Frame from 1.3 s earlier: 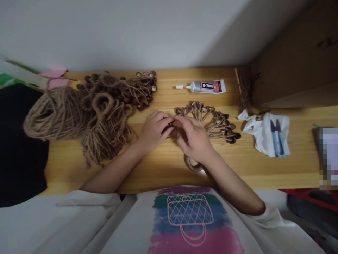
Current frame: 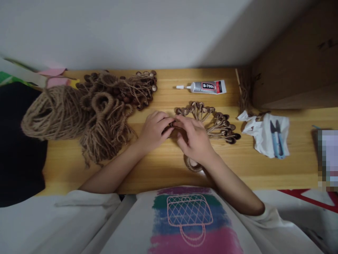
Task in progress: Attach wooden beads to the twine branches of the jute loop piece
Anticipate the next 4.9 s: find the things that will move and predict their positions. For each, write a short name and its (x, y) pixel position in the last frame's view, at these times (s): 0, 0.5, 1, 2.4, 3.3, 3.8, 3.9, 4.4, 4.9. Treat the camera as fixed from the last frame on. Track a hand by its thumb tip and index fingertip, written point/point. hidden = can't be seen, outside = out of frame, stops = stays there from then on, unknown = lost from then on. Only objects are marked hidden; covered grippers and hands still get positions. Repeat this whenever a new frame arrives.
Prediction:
dark wooden bead: (172, 124) (172, 124) (172, 124) (173, 125) (172, 124) (172, 125) (172, 125) (160, 129) (160, 129)
jute loop piece with beaded twine branches: (203, 133) (203, 132) (203, 132) (204, 133) (198, 137) stops
left hand: (172, 127)/(175, 122) (172, 126)/(174, 123) (173, 126)/(174, 122) (174, 127)/(175, 122) (173, 127)/(174, 121) (175, 128)/(175, 122) (174, 128)/(174, 122) (185, 141)/(185, 131) (203, 195)/(202, 196)
right hand: (180, 134)/(173, 117) (178, 134)/(173, 117) (180, 134)/(176, 115) (181, 134)/(174, 116) (201, 118)/(203, 109) (200, 124)/(200, 112) (200, 126)/(200, 114) (213, 143)/(208, 125) (264, 247)/(243, 205)

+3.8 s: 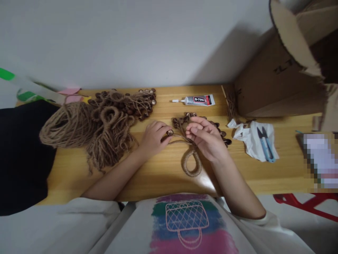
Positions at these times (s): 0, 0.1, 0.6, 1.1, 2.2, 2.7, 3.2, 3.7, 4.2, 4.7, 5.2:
dark wooden bead: (170, 133) (169, 133) (159, 137) (159, 137) (159, 137) (159, 137) (159, 137) (161, 138) (159, 140) stops
left hand: (172, 135)/(172, 130) (172, 135)/(171, 130) (179, 144)/(179, 135) (189, 178)/(189, 180) unknown
right hand: (191, 129)/(192, 120) (190, 131)/(191, 122) (199, 142)/(195, 129) (229, 207)/(214, 179) unknown

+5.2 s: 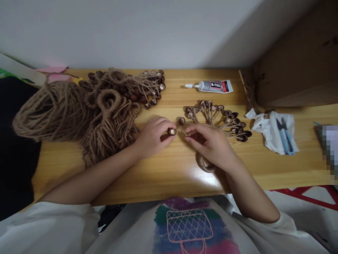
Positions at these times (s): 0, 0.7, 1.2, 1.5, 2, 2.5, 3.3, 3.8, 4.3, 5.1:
right hand: (187, 138)/(184, 134) (187, 133)/(184, 134) (183, 135)/(181, 136) (182, 134)/(180, 135) (182, 135)/(179, 136) (182, 136)/(179, 132) (178, 134)/(176, 131) (177, 133)/(176, 130) (177, 133)/(175, 131) (177, 135)/(174, 123)

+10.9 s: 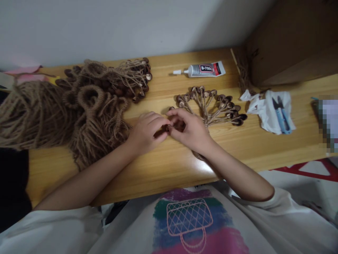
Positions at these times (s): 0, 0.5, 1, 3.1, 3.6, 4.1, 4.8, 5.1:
right hand: (169, 129)/(165, 117) (170, 128)/(165, 117) (169, 129)/(165, 116) (170, 129)/(168, 115) (170, 129)/(168, 115) (170, 129)/(168, 114) (172, 127)/(171, 111) (172, 127)/(171, 112)

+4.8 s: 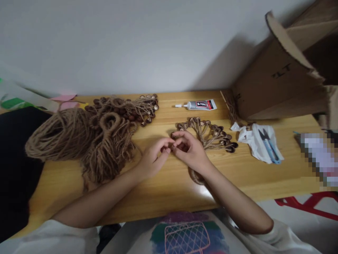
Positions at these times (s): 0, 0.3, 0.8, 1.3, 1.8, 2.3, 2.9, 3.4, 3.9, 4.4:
dark wooden bead: (171, 147) (171, 149) (171, 149) (171, 148) (170, 153) stops
left hand: (168, 149)/(174, 144) (170, 154)/(177, 145) (170, 153)/(175, 147) (167, 155)/(175, 145) (177, 125)/(181, 119) (185, 128)/(186, 126) (183, 129)/(183, 126) (185, 128)/(183, 126) stops
right hand: (172, 150)/(172, 136) (172, 150)/(172, 137) (173, 151)/(171, 139) (173, 151)/(170, 140) (172, 155)/(168, 148) stops

